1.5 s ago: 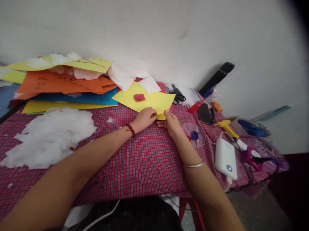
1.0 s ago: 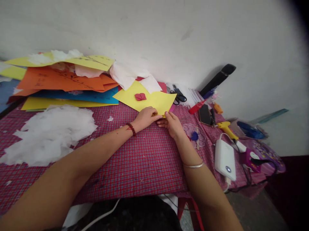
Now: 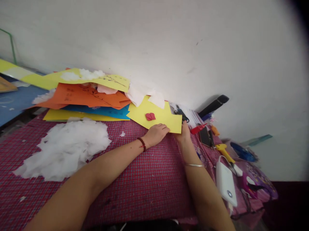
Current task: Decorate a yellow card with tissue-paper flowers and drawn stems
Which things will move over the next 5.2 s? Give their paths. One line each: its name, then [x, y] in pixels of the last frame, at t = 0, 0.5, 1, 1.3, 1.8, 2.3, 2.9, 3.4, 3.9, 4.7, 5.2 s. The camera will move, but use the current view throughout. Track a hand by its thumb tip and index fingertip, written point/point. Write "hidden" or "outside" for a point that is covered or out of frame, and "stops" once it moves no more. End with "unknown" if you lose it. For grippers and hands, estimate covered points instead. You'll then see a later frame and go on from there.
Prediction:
yellow card sheet: [158, 119] [165, 128] [174, 158] [169, 159] [164, 157] [158, 157] stops
pile of white tissue pieces: [67, 148] [67, 148] [67, 148] [67, 148] [67, 148] [67, 148] [67, 148] [80, 143] [87, 143] [121, 141] [114, 141]
left hand: [168, 132]/[168, 133] [160, 124]/[156, 121] [159, 178]/[173, 163] [155, 214]/[163, 194] [154, 204]/[159, 192] [140, 204]/[147, 189] [110, 207]/[124, 178] [62, 161]/[54, 122] [80, 140]/[90, 136] [114, 143]/[122, 131] [77, 127]/[81, 113]
right hand: [178, 118]/[173, 117] [180, 145]/[180, 141] [180, 207]/[171, 197] [198, 219]/[188, 206] [194, 182]/[189, 173] [182, 170]/[177, 160] [150, 164]/[149, 148] stops

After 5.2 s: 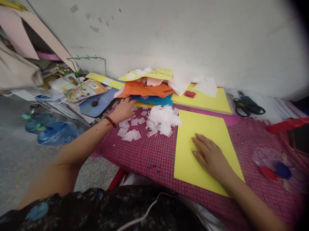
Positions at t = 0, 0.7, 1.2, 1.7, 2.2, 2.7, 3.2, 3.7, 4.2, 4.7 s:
left hand: [135, 111]/[137, 102] [144, 111]/[149, 109] [147, 109]/[151, 109] [129, 121]/[133, 114] [129, 139]/[137, 129] [139, 116]/[142, 115] [133, 119]/[135, 115] [124, 115]/[123, 117] [137, 128]/[136, 123] [145, 113]/[141, 114]

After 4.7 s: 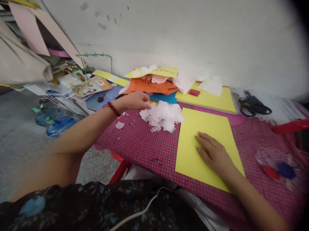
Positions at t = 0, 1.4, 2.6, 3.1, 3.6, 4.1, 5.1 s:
clear plastic palette with red and blue paint: [278, 166] [278, 166] [278, 166] [278, 166] [270, 155] [258, 137] [256, 135]
left hand: [149, 108]/[145, 109] [173, 136]/[175, 136] unknown
right hand: [198, 147]/[194, 137] [197, 146]/[194, 137] [199, 145]/[195, 137] outside [302, 165]/[298, 171] [290, 144]/[284, 145] outside

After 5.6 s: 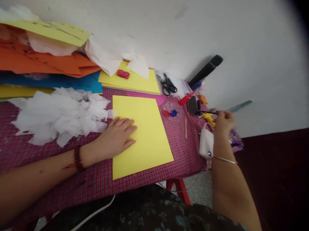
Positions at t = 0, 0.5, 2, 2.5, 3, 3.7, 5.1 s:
yellow card sheet: [140, 133] [140, 133] [140, 133] [140, 133] [142, 129] [153, 131] [150, 135]
left hand: [134, 140]/[136, 130] [133, 139]/[136, 129] [131, 139]/[134, 130] [128, 149]/[131, 137] [110, 133]/[113, 129] [152, 143]/[149, 139] [113, 132]/[115, 121]

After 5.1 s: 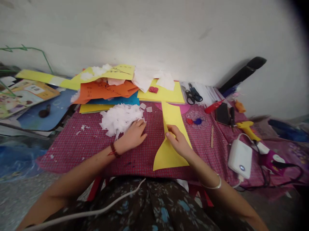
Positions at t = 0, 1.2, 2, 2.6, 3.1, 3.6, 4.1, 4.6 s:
red pencil: [217, 126] [217, 126] [217, 126] [220, 125] [225, 129] [177, 116] [176, 118] [178, 119]
left hand: [146, 133]/[147, 126] [151, 131]/[147, 134] [174, 169]/[180, 159] [176, 169]/[181, 159] [175, 170]/[180, 159] [175, 170]/[180, 159] [174, 151]/[174, 137] [172, 151]/[174, 137]
right hand: [166, 133]/[164, 127] [186, 142]/[183, 137] [188, 141]/[184, 138] [223, 133]/[221, 130] [222, 128]/[218, 127] [180, 110]/[172, 114] [172, 117]/[172, 118] [175, 118]/[173, 118]

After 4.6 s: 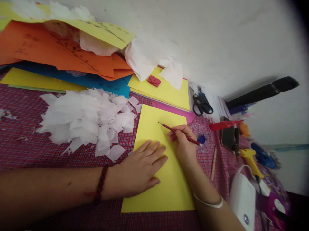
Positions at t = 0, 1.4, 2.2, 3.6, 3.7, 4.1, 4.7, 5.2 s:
red pencil: [180, 133] [196, 146] [198, 147] [212, 163] [206, 168] [182, 163] stops
left hand: [161, 182]/[167, 158] [159, 179]/[165, 158] [158, 178]/[165, 158] outside/[171, 209] outside/[172, 215] outside/[171, 213] stops
right hand: [175, 131]/[173, 131] [191, 141]/[190, 140] [192, 142]/[190, 143] [205, 153]/[203, 154] [196, 158]/[195, 157] [176, 156]/[175, 157] [175, 157]/[174, 157] [177, 156]/[174, 157]

